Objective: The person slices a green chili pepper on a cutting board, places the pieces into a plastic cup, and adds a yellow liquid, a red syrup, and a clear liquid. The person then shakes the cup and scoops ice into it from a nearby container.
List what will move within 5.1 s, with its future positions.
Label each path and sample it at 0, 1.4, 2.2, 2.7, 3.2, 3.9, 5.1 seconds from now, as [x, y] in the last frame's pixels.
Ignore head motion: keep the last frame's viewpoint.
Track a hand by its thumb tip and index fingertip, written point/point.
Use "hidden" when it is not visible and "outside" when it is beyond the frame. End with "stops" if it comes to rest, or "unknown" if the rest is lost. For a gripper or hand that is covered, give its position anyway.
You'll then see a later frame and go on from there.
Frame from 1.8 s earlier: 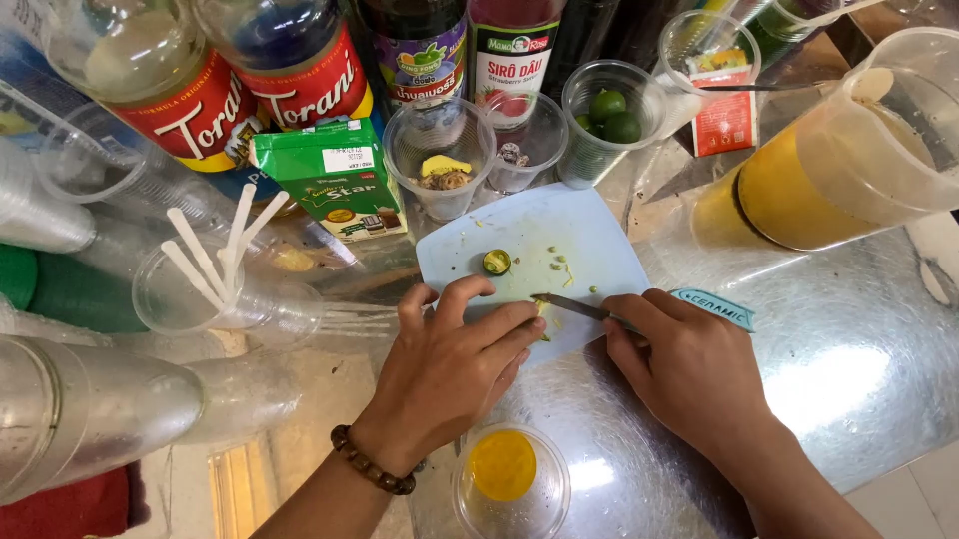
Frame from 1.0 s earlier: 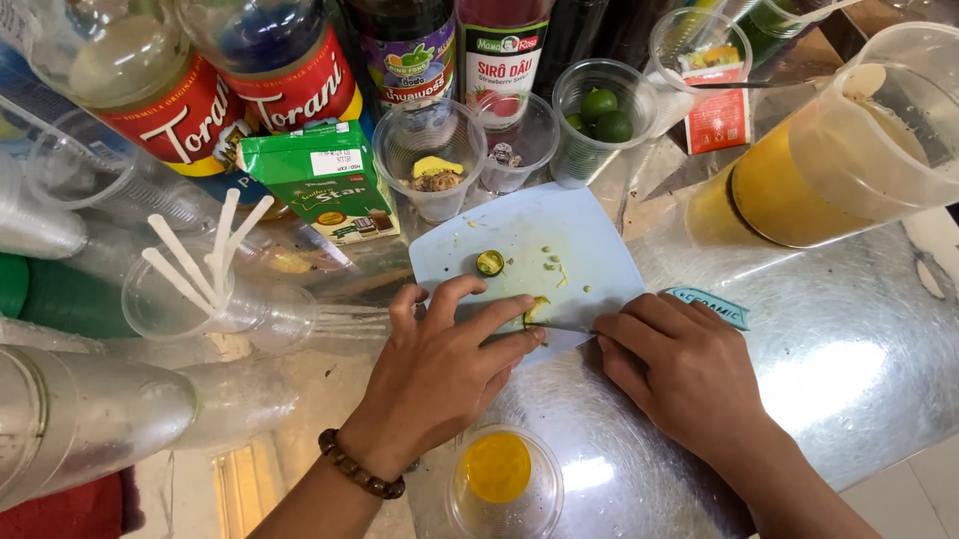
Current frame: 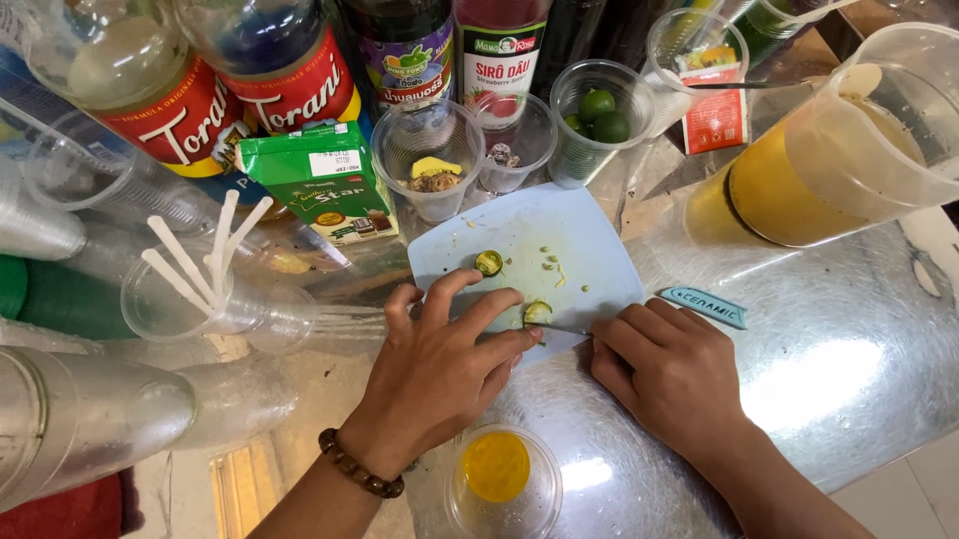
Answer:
right hand: [589, 334]/[604, 345] [596, 325]/[607, 339] [597, 328]/[609, 345] [600, 328]/[610, 345] [603, 328]/[609, 336] [598, 347]/[598, 339] [590, 356]/[592, 361]

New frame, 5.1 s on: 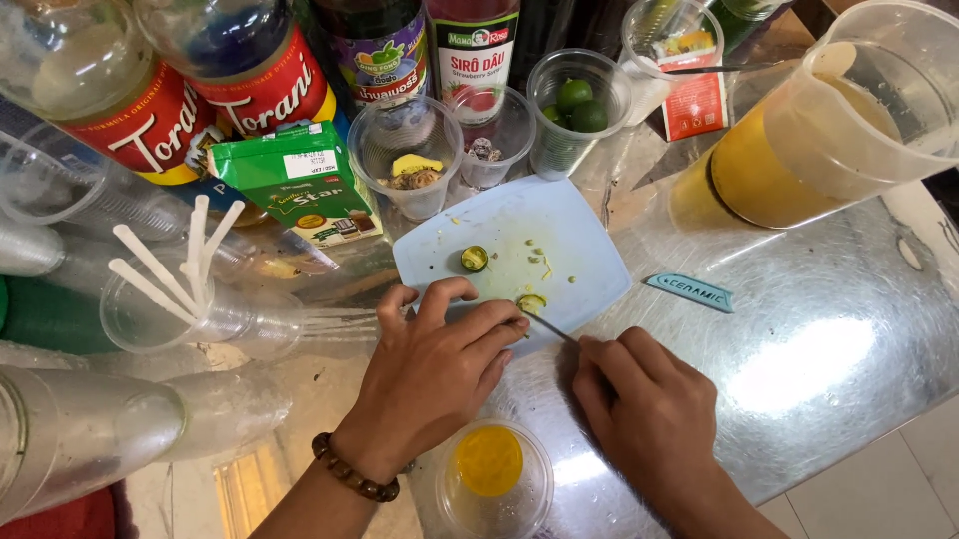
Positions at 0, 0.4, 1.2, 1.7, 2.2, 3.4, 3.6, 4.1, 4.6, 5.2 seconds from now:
small knife with teal handle: [583, 346] [598, 333] [592, 339] [588, 333] [592, 330] [624, 299] [599, 310] [590, 314] [588, 329] [589, 320]
thin green lime peel ring: [530, 304] [531, 303] [533, 305] [533, 303] [532, 303] [510, 331] [510, 331] [507, 315] [510, 327] [510, 313]
left hand: [505, 350]/[523, 329] [505, 351]/[523, 328] [506, 352]/[522, 332] [505, 352]/[523, 330] [504, 352]/[522, 328] [490, 330]/[487, 329] [487, 329]/[484, 317] [510, 343]/[503, 326] [509, 334]/[500, 340] [493, 329]/[492, 332]
right hand: [580, 347]/[583, 352] [596, 334]/[596, 339] [592, 344]/[591, 341] [582, 334]/[585, 335] [587, 330]/[593, 336] [631, 307]/[615, 293] [600, 313]/[589, 304] [590, 319]/[582, 307] [590, 326]/[584, 327] [584, 321]/[583, 318]

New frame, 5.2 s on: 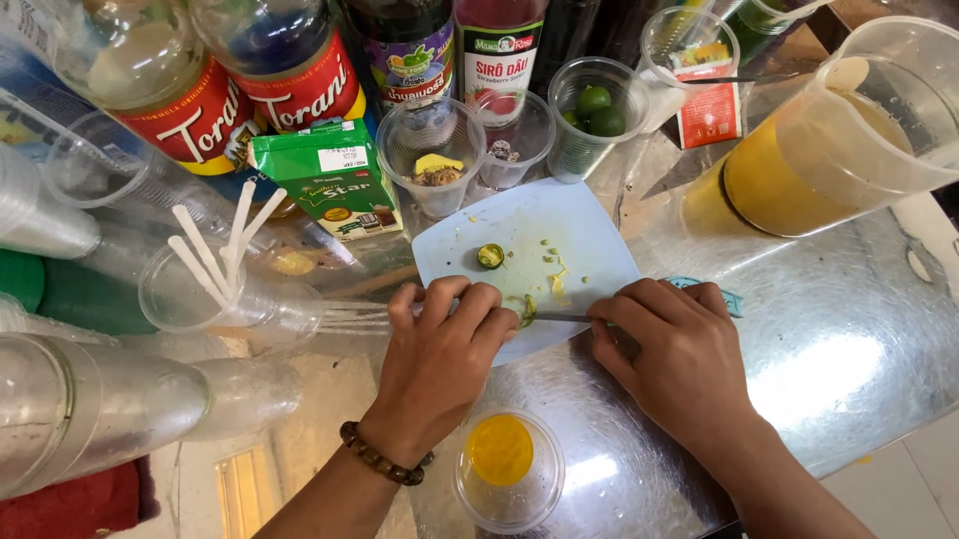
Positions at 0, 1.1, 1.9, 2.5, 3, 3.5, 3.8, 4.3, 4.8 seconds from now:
small knife with teal handle: [599, 319] [597, 325] [609, 311] [605, 308] [607, 302] [604, 309] [611, 298] [638, 293] [631, 302]
left hand: [505, 325]/[504, 328] [506, 328]/[519, 323] [505, 334]/[528, 314] [504, 338]/[529, 313] [507, 337]/[530, 315] [505, 342]/[532, 314] [506, 344]/[530, 314] [507, 332]/[508, 327] [516, 333]/[510, 289]
right hand: [595, 320]/[594, 317] [593, 326]/[603, 340] [609, 314]/[614, 322] [604, 307]/[611, 315] [605, 297]/[609, 303] [601, 303]/[607, 311] [609, 293]/[613, 297] [639, 297]/[637, 288] [632, 310]/[622, 292]

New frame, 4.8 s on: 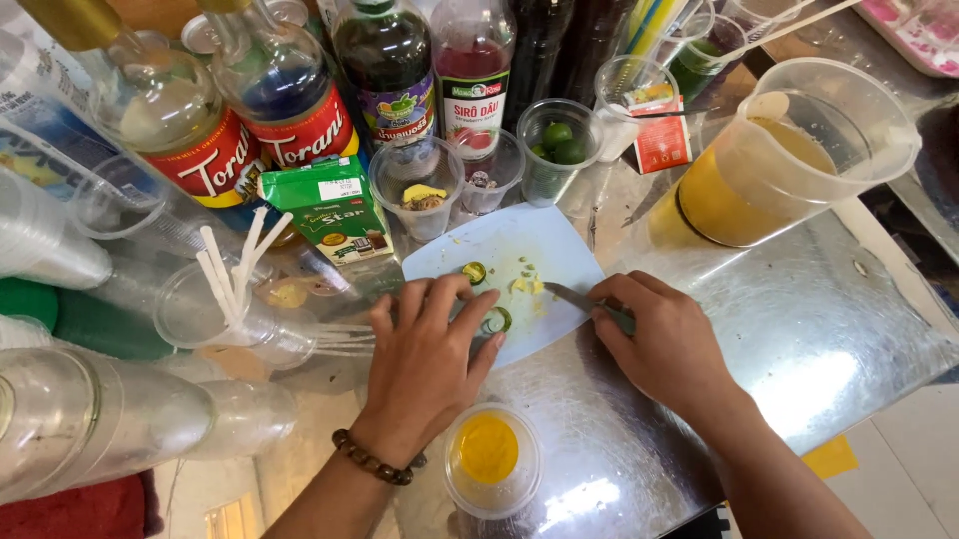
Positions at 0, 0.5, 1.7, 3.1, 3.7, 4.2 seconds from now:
small knife with teal handle: [602, 308] [607, 313] [602, 328] [574, 426] [572, 478] [607, 461]
yellow lime pulp bits: [524, 284] [524, 284] [533, 294] hidden [489, 454] hidden
left hand: [499, 339]/[492, 299] [506, 303]/[502, 286] [514, 311]/[516, 301] [514, 408]/[496, 382] [482, 444]/[471, 441] [480, 472]/[474, 449]
right hand: [603, 315]/[594, 300] [604, 319]/[598, 308] [603, 338]/[595, 326] [575, 427]/[553, 405] [606, 452]/[564, 451] [620, 457]/[607, 439]

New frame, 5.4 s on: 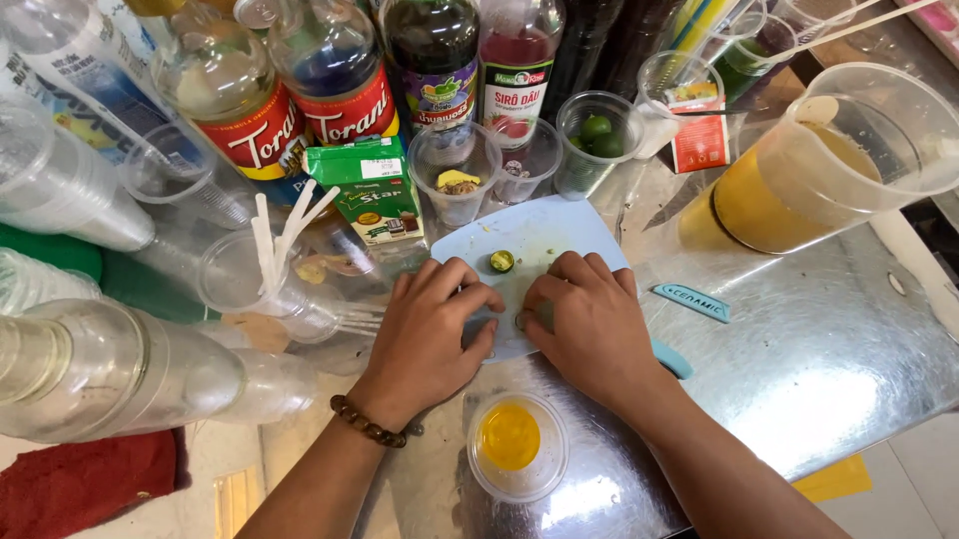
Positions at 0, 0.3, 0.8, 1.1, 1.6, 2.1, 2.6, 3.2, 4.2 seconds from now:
thin green lime peel ring: [523, 319] [522, 323] [533, 328] [532, 325] [529, 328] [540, 322] [558, 330] [542, 327] [555, 342]
left hand: [492, 324]/[493, 313] [501, 329]/[506, 310] [522, 323]/[528, 319] [520, 324]/[518, 321] [522, 329]/[529, 336] [527, 315]/[536, 320] [542, 330]/[544, 341] [544, 349]/[518, 325] [546, 341]/[547, 339]
right hand: [530, 317]/[536, 312] [532, 315]/[533, 312] [542, 312]/[537, 309] [540, 314]/[537, 309] [548, 325]/[533, 330] [555, 307]/[554, 300] [558, 309]/[554, 308] [550, 310]/[545, 294] [575, 338]/[569, 343]

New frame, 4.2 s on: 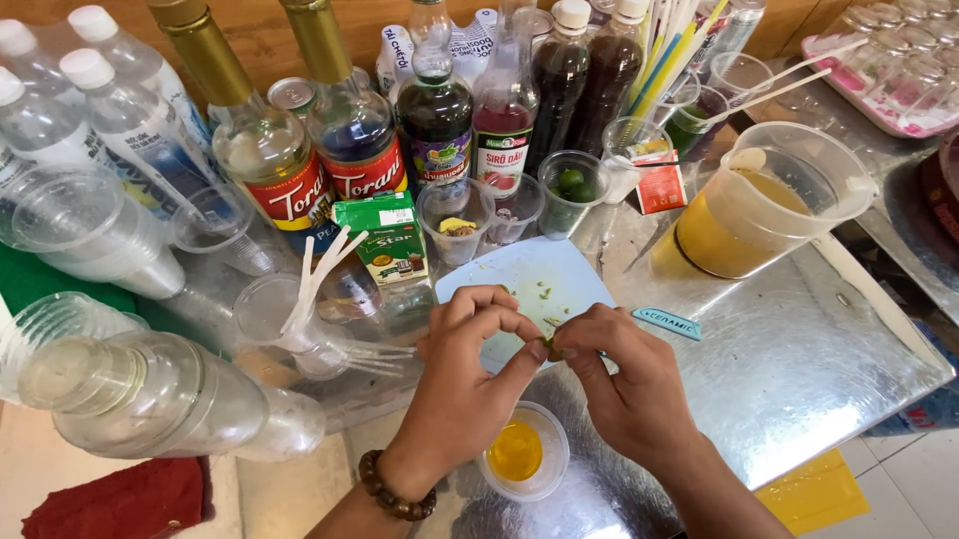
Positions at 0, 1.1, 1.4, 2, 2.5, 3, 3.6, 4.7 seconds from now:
thin green lime peel ring: [550, 347] [545, 331] [548, 339] [546, 353] [548, 354] [546, 349] [551, 354] [562, 368]
left hand: [542, 348]/[542, 348] [544, 338]/[541, 348] [539, 342]/[551, 346] [538, 337]/[549, 356] [538, 352]/[540, 358] [545, 346]/[538, 360] [540, 349]/[543, 368] [551, 361]/[555, 380]
right hand: [566, 344]/[561, 348] [553, 344]/[550, 328] [559, 343]/[560, 336] [561, 356]/[557, 354] [563, 361]/[560, 366] [551, 351]/[554, 355] [561, 375]/[569, 351] [574, 368]/[576, 374]

